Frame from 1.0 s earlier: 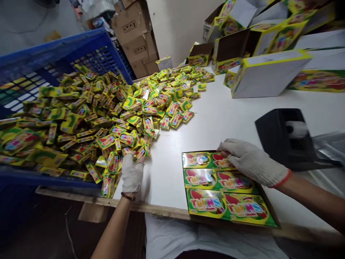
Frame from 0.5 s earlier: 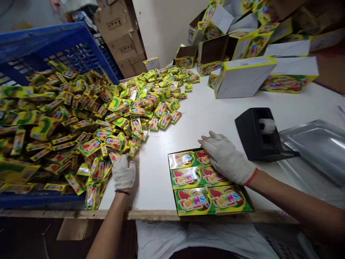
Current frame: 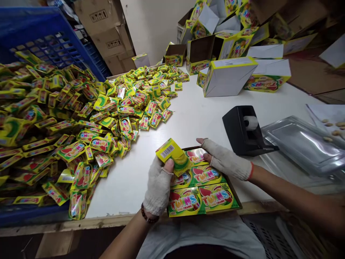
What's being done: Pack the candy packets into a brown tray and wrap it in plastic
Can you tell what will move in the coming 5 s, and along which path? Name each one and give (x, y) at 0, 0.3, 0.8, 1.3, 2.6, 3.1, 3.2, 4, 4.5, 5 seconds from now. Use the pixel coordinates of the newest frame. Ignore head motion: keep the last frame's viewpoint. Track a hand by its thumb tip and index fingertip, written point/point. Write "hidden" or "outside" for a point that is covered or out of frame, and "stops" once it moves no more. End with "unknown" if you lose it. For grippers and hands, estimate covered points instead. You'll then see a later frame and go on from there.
yellow-green candy packet: (172, 156) (177, 159) (173, 162) (203, 163) (212, 199) (219, 199) stops
yellow-green candy packet: hidden hidden hidden hidden hidden (152, 147) (179, 152) (209, 175) stops
yellow-green candy packet: hidden hidden hidden hidden hidden hidden (137, 155) (147, 147) (205, 150) (199, 157)
left hand: (171, 159)/(173, 155) (178, 160)/(174, 157) (177, 164)/(163, 149) (197, 173)/(197, 158) (129, 151)/(126, 146) (141, 154)/(136, 148) (168, 160)/(160, 153) (145, 153)/(142, 146) (183, 153)/(180, 137) (190, 167)/(186, 150)
right hand: (204, 152)/(197, 138) (205, 157)/(198, 141) (208, 165)/(200, 165) unknown

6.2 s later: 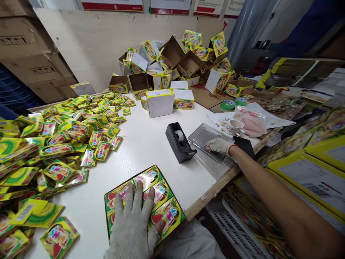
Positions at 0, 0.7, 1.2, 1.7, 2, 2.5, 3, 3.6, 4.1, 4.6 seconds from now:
clear plastic sheet: (210, 142) (191, 117) (106, 157) (111, 189) (112, 200) (109, 203) (111, 199) (125, 209) (124, 211) (126, 209)
left hand: (155, 218)/(151, 192) (124, 197)/(109, 168) (44, 180)/(36, 173) (88, 224)/(115, 174) (86, 228)/(115, 178) (93, 232)/(118, 179) (93, 221)/(120, 183) (121, 207)/(134, 186) (125, 205)/(131, 191) (125, 206)/(134, 189)
right hand: (204, 150)/(211, 151) (210, 115)/(213, 119) (127, 151)/(149, 153) (105, 201)/(106, 196) (96, 207)/(106, 202) (101, 207)/(113, 205) (100, 201)/(119, 205) (91, 208)/(124, 203) (90, 209)/(124, 201) (91, 212)/(123, 201)

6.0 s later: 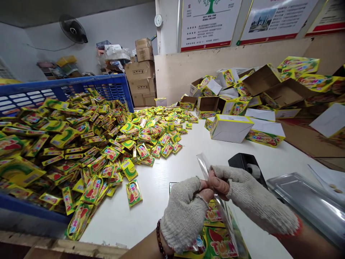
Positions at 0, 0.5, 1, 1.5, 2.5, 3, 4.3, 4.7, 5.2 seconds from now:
clear plastic sheet: (218, 199) (216, 198) (218, 197) (220, 199) (185, 147) (197, 214) (207, 220) (204, 223) (203, 221)
clear plastic sheet: hidden hidden hidden hidden (251, 169) (305, 188) (317, 207) stops
left hand: (210, 189)/(216, 195) (215, 191)/(216, 190) (216, 186)/(217, 191) (217, 190)/(221, 194) (179, 163)/(184, 162) (165, 201)/(175, 202) (171, 182)/(172, 181) (212, 209)/(210, 196) (238, 239)/(230, 201)
right hand: (205, 177)/(216, 192) (200, 180)/(213, 194) (203, 179)/(208, 190) (206, 180)/(215, 192) (291, 154)/(291, 164) (307, 180)/(305, 172) (211, 184)/(205, 188) (214, 188)/(206, 186) (246, 256)/(240, 258)

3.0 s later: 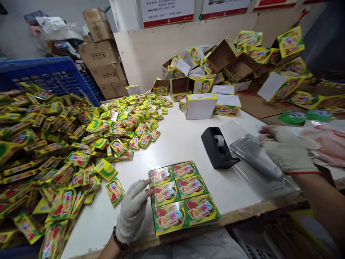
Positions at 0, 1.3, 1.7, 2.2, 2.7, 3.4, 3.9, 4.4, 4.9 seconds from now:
clear plastic sheet: (175, 193) (186, 194) (184, 197) (182, 196) (181, 198) (180, 196) (181, 196) (181, 195) (181, 190)
clear plastic sheet: (253, 144) (260, 156) stops
left hand: (144, 192)/(154, 190) (150, 171)/(152, 170) (189, 183)/(187, 173) (210, 200)/(202, 172) (211, 206)/(201, 172) (211, 206)/(202, 172) (214, 208)/(201, 172) (201, 188)/(201, 172) (185, 233)/(195, 219)
right hand: (253, 138)/(252, 132) (187, 162)/(183, 167) (189, 164)/(183, 165) (216, 211)/(212, 214) (239, 154)/(236, 158) (229, 166)/(233, 173) (213, 187)/(222, 189) (205, 190)/(212, 188) (224, 174)/(227, 179)

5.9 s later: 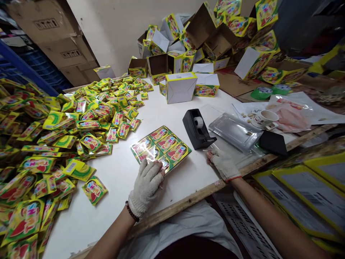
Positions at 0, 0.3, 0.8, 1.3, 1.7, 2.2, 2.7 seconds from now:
brown cardboard tray of candy packets: (161, 150) (161, 151) (162, 151) (157, 146) (158, 146) (159, 144) (159, 143)
clear plastic sheet: (161, 150) (161, 150) (162, 150) (157, 144) (157, 145) (159, 143) (159, 142)
left hand: (159, 176)/(167, 172) (158, 178)/(166, 172) (172, 169)/(168, 170) (138, 150)/(135, 153) (142, 164)/(141, 162) (152, 166)/(154, 169) (157, 165)/(160, 168)
right hand: (202, 152)/(208, 160) (173, 171)/(179, 181) (171, 172)/(175, 178) (168, 142)/(169, 132) (167, 171)/(153, 163) (211, 131)/(210, 136) (210, 145)/(211, 153)

